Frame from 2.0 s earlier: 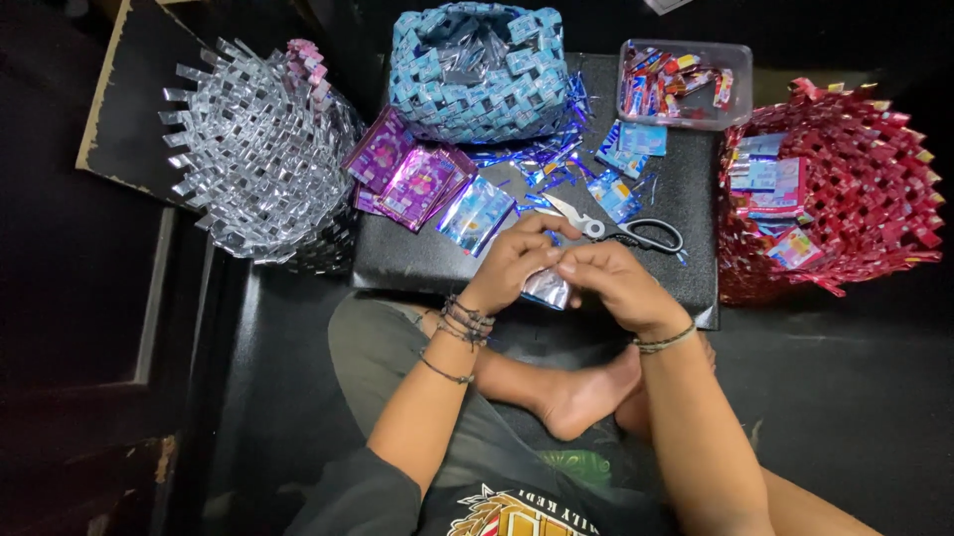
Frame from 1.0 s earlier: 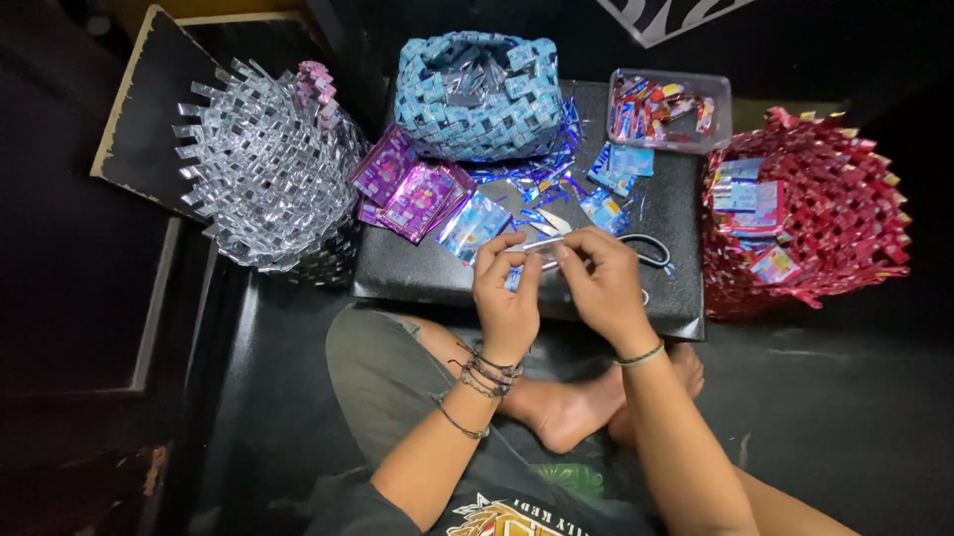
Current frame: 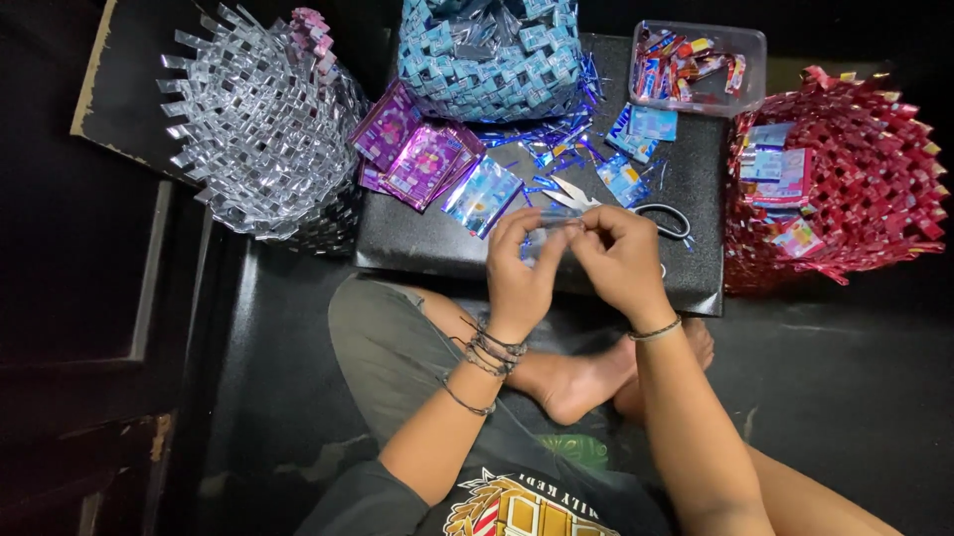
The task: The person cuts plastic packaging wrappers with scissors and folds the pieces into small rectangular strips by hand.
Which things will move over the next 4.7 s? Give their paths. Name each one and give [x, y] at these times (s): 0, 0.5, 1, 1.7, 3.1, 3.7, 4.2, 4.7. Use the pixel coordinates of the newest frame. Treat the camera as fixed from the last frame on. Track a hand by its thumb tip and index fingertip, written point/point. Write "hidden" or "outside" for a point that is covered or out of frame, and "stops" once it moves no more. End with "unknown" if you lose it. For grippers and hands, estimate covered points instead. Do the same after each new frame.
silver and blue foil wrapper piece: [556, 225] [557, 227] [564, 232] [554, 235] [570, 248] [569, 229] [563, 239] [567, 244]
left hand: [566, 229]/[555, 230] [554, 230]/[558, 247] [548, 229]/[552, 255] [536, 227]/[543, 253] [572, 249]/[564, 236] [553, 224]/[561, 228] [545, 231]/[550, 221] [549, 234]/[563, 208]
right hand: [569, 230]/[573, 235] [570, 245]/[584, 248] [589, 242]/[580, 243] [567, 246]/[571, 254] [587, 255]/[586, 258] [579, 230]/[586, 205] [579, 232]/[571, 220] [599, 245]/[582, 233]

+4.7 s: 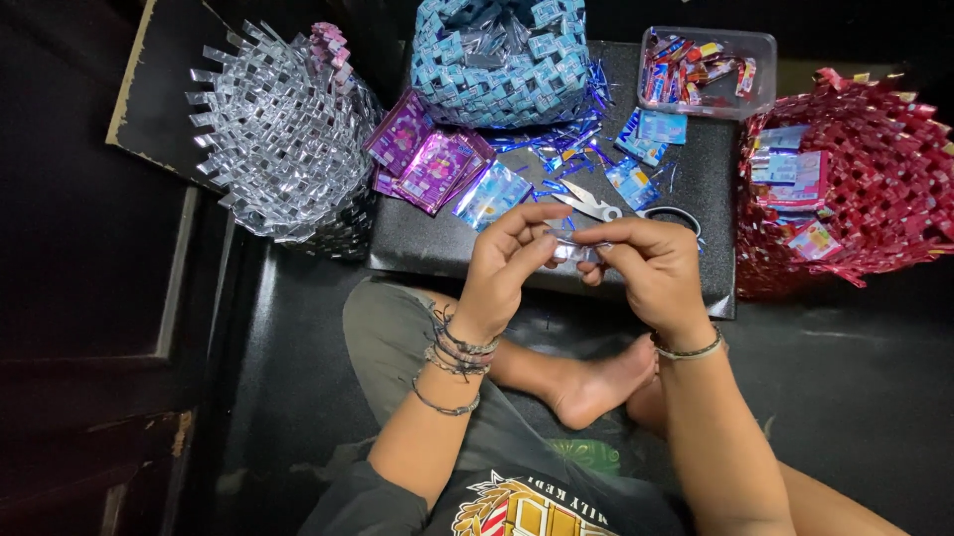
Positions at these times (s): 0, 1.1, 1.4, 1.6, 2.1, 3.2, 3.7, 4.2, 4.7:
silver and blue foil wrapper piece: [571, 246] [583, 238] [583, 236] [584, 234] [585, 231] [590, 225] [597, 222] [594, 226] [606, 225]
left hand: [552, 235]/[566, 210] [571, 231]/[578, 234] [573, 231]/[579, 233] [574, 231]/[579, 229] [575, 227]/[577, 226] [578, 212]/[587, 218] [584, 210]/[593, 231] [587, 208]/[601, 222] [587, 205]/[606, 220]
right hand: [603, 247]/[587, 235] [592, 224]/[591, 224] [594, 221]/[595, 221] [597, 220]/[597, 220] [596, 219]/[603, 224] [611, 208]/[607, 221] [597, 213]/[599, 213] [617, 211]/[608, 219] [626, 209]/[616, 220]

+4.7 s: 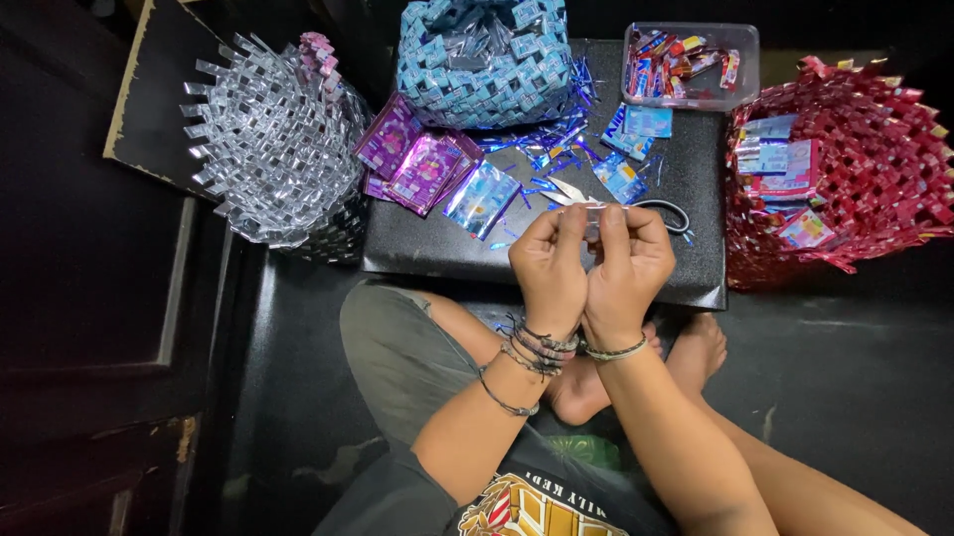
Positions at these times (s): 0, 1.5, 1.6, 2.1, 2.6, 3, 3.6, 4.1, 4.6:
silver and blue foil wrapper piece: [592, 222] [577, 227] [574, 224] [575, 223] [562, 220] [527, 198] [565, 198] [559, 198] [565, 221]
left hand: [572, 203]/[592, 217] [562, 215]/[586, 209] [562, 215]/[585, 208] [560, 219]/[581, 207] [541, 221]/[563, 199] [525, 199]/[526, 192] [547, 196]/[541, 198] [534, 210]/[533, 207] [572, 234]/[563, 202]
right hand: [611, 205]/[602, 217] [609, 209]/[588, 221] [604, 209]/[584, 219] [590, 206]/[585, 211] [595, 198]/[576, 213] [537, 184]/[542, 191] [586, 175]/[588, 185] [595, 176]/[576, 173] [584, 207]/[573, 193]

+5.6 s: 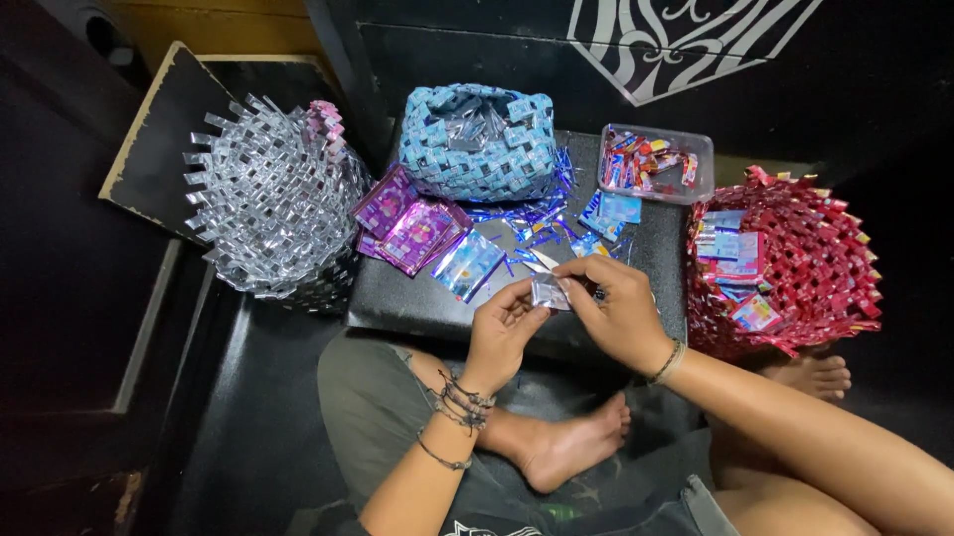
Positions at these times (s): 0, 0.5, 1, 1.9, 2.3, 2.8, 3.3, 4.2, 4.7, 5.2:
silver and blue foil wrapper piece: [550, 292] [559, 298] [550, 292] [552, 300] [570, 293] [563, 284] [525, 265] [546, 294] [556, 298] [564, 313]
left hand: [550, 309]/[546, 281] [554, 309]/[554, 286] [538, 285]/[550, 299] [538, 277]/[530, 271] [550, 281]/[549, 286] [544, 273]/[545, 281] [499, 264]/[498, 256] [530, 269]/[543, 263] [539, 287]/[540, 261] [541, 284]/[558, 285]
right hand: [566, 282]/[556, 277] [577, 283]/[564, 277] [574, 287]/[562, 274] [559, 321]/[574, 294] [580, 286]/[575, 243] [576, 266]/[562, 246] [548, 255]/[541, 230] [559, 280]/[563, 267] [576, 294]/[588, 269] [578, 299]/[584, 285]

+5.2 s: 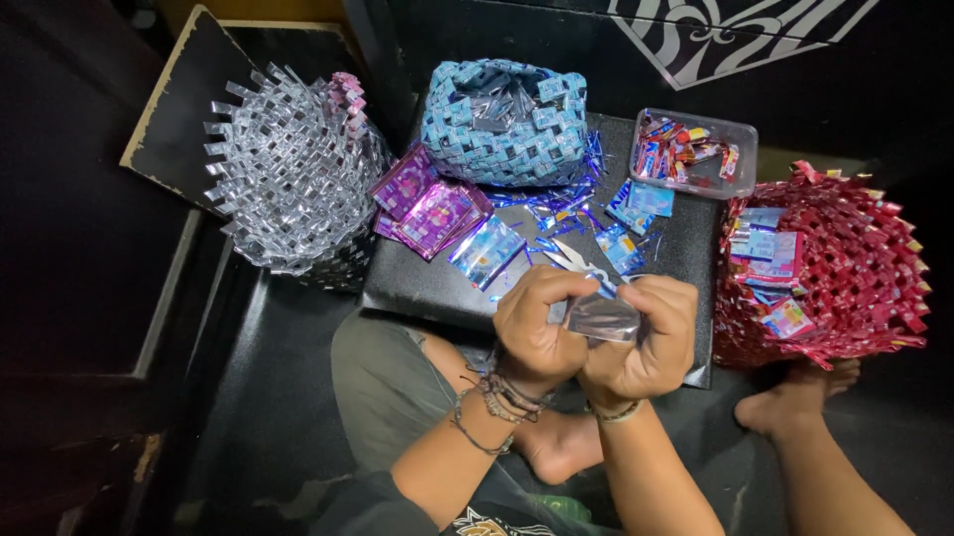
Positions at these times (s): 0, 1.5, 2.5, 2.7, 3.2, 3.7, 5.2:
silver and blue foil wrapper piece: [604, 313] [576, 369] [573, 326] [590, 318] [576, 320] [571, 320] [581, 300]
left hand: [584, 281]/[602, 282] [552, 368]/[546, 360] [548, 351]/[558, 315] [577, 334]/[580, 303] [573, 293]/[584, 285] [580, 279]/[565, 289] [577, 266]/[563, 289]
right hand: [619, 298]/[625, 283] [600, 403]/[612, 382] [586, 356]/[598, 321] [600, 317]/[610, 292] [588, 293]/[602, 297] [586, 306]/[584, 298] [590, 292]/[602, 308]

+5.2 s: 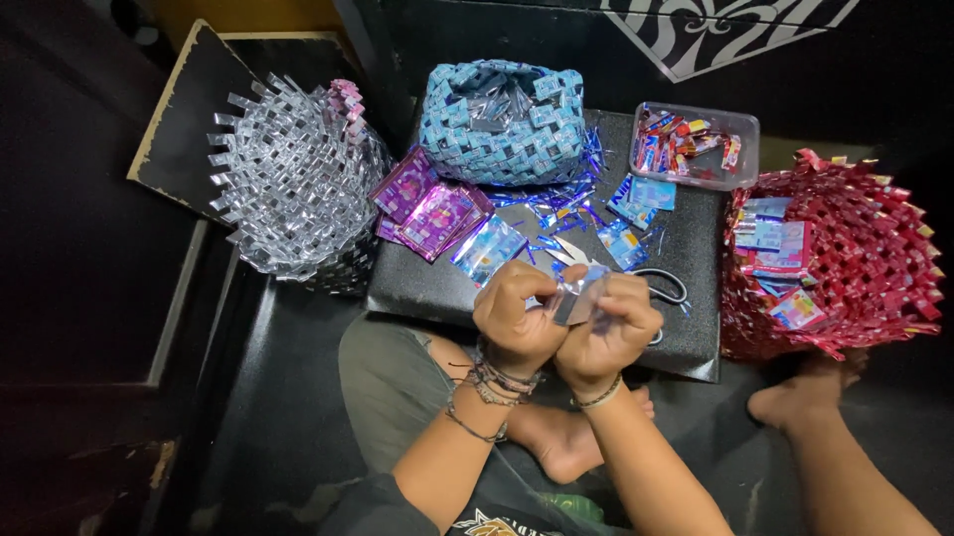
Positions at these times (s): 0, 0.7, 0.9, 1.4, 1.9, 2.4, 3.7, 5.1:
silver and blue foil wrapper piece: [578, 298] [582, 311] [580, 290] [571, 286] [581, 303] [567, 301] [534, 299] [600, 317]
left hand: [572, 264]/[560, 287] [599, 283]/[560, 286] [573, 248]/[556, 267] [548, 253]/[547, 269] [570, 309]/[564, 313] [559, 315]/[553, 316] [517, 296]/[519, 299] [597, 318]/[582, 288]
right hand: [588, 289]/[601, 305] [632, 312]/[613, 303] [590, 287]/[597, 298] [550, 314]/[588, 293] [557, 303]/[581, 311] [572, 301]/[579, 315] [573, 314]/[549, 299] [625, 308]/[633, 299]

